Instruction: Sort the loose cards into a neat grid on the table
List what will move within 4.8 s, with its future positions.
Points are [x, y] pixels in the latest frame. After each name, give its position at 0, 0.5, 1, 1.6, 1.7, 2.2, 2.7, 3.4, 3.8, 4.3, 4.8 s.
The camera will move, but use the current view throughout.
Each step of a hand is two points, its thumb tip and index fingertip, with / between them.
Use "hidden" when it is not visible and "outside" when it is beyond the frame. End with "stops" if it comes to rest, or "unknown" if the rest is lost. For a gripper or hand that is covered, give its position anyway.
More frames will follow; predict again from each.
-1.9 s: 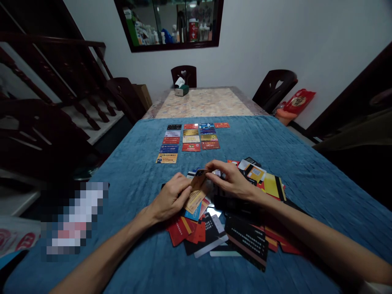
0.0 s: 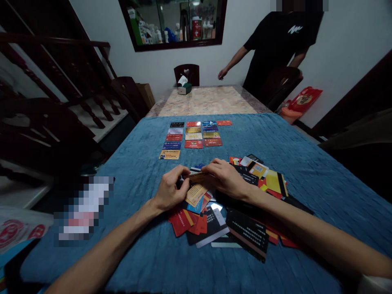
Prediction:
tan VIP card: [196, 177] [196, 176] [196, 175] [196, 172] [196, 171] [196, 167] [192, 161] [171, 151] [170, 155] stops
left hand: [187, 179]/[190, 178] [186, 179]/[192, 177] [184, 176]/[190, 174] [184, 172]/[190, 171] [184, 172]/[189, 171] [188, 174]/[191, 161] [181, 169]/[186, 152] [162, 157]/[167, 150] [161, 160]/[165, 154] [162, 160]/[165, 158] [163, 159]/[165, 157]
right hand: [207, 176]/[201, 174] [207, 176]/[199, 171] [205, 176]/[197, 168] [208, 173]/[199, 165] [208, 172]/[199, 164] [209, 167]/[203, 160] [200, 165]/[196, 156] [180, 157]/[178, 149] [177, 159]/[177, 155] stops

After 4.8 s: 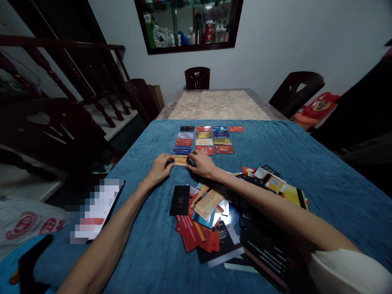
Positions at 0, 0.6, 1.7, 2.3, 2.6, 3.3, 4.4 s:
black card with small logo: [180, 200] [180, 200] [180, 200] [181, 198] [184, 196] [183, 190] [184, 186]
left hand: [173, 163]/[175, 162] [173, 163]/[176, 162] [177, 163]/[179, 164] [184, 195]/[173, 191] [190, 201]/[180, 195] [182, 200]/[186, 189] [177, 191]/[181, 195]
right hand: [186, 166]/[188, 162] [186, 164]/[186, 162] [218, 176]/[213, 175] [190, 195]/[184, 189] [191, 194]/[185, 190] [195, 192]/[189, 186] [194, 187]/[189, 183]

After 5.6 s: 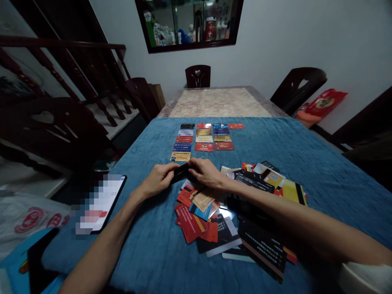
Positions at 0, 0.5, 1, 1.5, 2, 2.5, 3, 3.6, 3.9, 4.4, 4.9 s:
black card with small logo: [181, 171] [183, 166] [175, 168] [177, 170] [178, 168] [189, 162] [219, 150] [240, 133] [241, 128] stops
left hand: [174, 171]/[181, 171] [173, 171]/[180, 166] [173, 172]/[178, 164] [170, 176]/[177, 176] [174, 172]/[182, 168] [182, 169]/[188, 156] [208, 161]/[215, 146] [231, 141]/[232, 135] [233, 136]/[233, 130] stops
right hand: [190, 170]/[187, 169] [185, 158]/[180, 161] [179, 169]/[174, 164] [188, 171]/[180, 167] [184, 170]/[178, 163] [197, 166]/[191, 157] [223, 161]/[218, 144] [243, 141]/[241, 132] [244, 136]/[243, 129] stops

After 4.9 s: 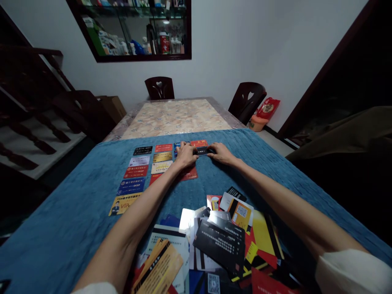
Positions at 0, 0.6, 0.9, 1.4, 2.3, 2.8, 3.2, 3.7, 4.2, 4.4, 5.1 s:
black card with white text: [219, 242] [219, 242] [219, 242] [219, 242] [223, 253] [219, 250] [219, 251] [219, 247] [217, 240] [216, 236] [216, 232]
left hand: [198, 156]/[198, 153] [198, 155]/[199, 154] [198, 158]/[201, 156] [194, 170]/[197, 168] [206, 244]/[216, 231] [204, 254]/[213, 241] [206, 261]/[210, 249] [209, 256]/[213, 252] [200, 237]/[214, 236] [197, 234]/[215, 225] [198, 232]/[215, 220]
right hand: [207, 154]/[206, 151] [207, 154]/[206, 150] [208, 154]/[207, 150] [209, 162]/[205, 155] [225, 232]/[218, 228] [228, 284]/[219, 247] [231, 276]/[219, 249] [230, 261]/[225, 252] [230, 243]/[218, 233] [230, 242]/[216, 228] [227, 238]/[216, 217]

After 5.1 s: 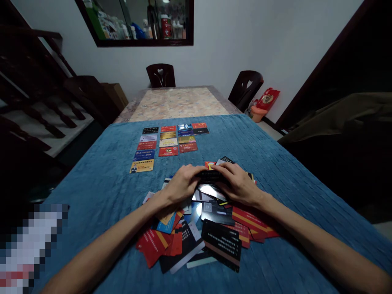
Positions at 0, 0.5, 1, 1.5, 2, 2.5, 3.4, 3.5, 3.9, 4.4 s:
black card with white text: [209, 175] [209, 174] [209, 172] [208, 172] [188, 157] [160, 135] [150, 129] stops
left hand: [197, 179]/[209, 171] [196, 176]/[207, 170] [196, 176]/[205, 166] [197, 177]/[202, 162] [179, 165]/[183, 153] [151, 143]/[155, 135] [143, 134]/[146, 131] stops
right hand: [217, 181]/[210, 166] [219, 181]/[211, 164] [221, 176]/[212, 162] [217, 177]/[210, 161] [197, 164]/[190, 151] [168, 143]/[165, 133] [156, 133]/[156, 129] stops

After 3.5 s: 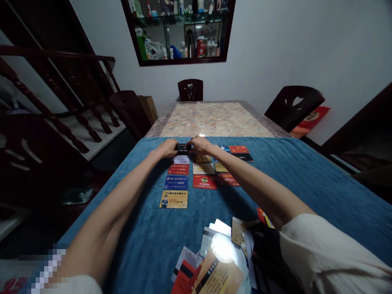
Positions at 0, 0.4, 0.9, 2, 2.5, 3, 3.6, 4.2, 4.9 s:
tan card with black stripe: [217, 274] [217, 274] [217, 274] [217, 274] [217, 274] [215, 275] [216, 264] [219, 258] [224, 254]
left hand: [175, 151]/[178, 148] [175, 153]/[178, 150] [175, 153]/[178, 150] [186, 165]/[192, 154] [207, 193]/[215, 184] [220, 259]/[209, 253] outside/[216, 279] outside/[216, 288] outside
right hand: [189, 152]/[188, 147] [190, 153]/[188, 149] [190, 153]/[187, 149] [219, 162]/[213, 156] [250, 191]/[241, 185] [238, 275]/[221, 252] [235, 289]/[225, 265] [239, 290]/[244, 287] outside/[239, 291]

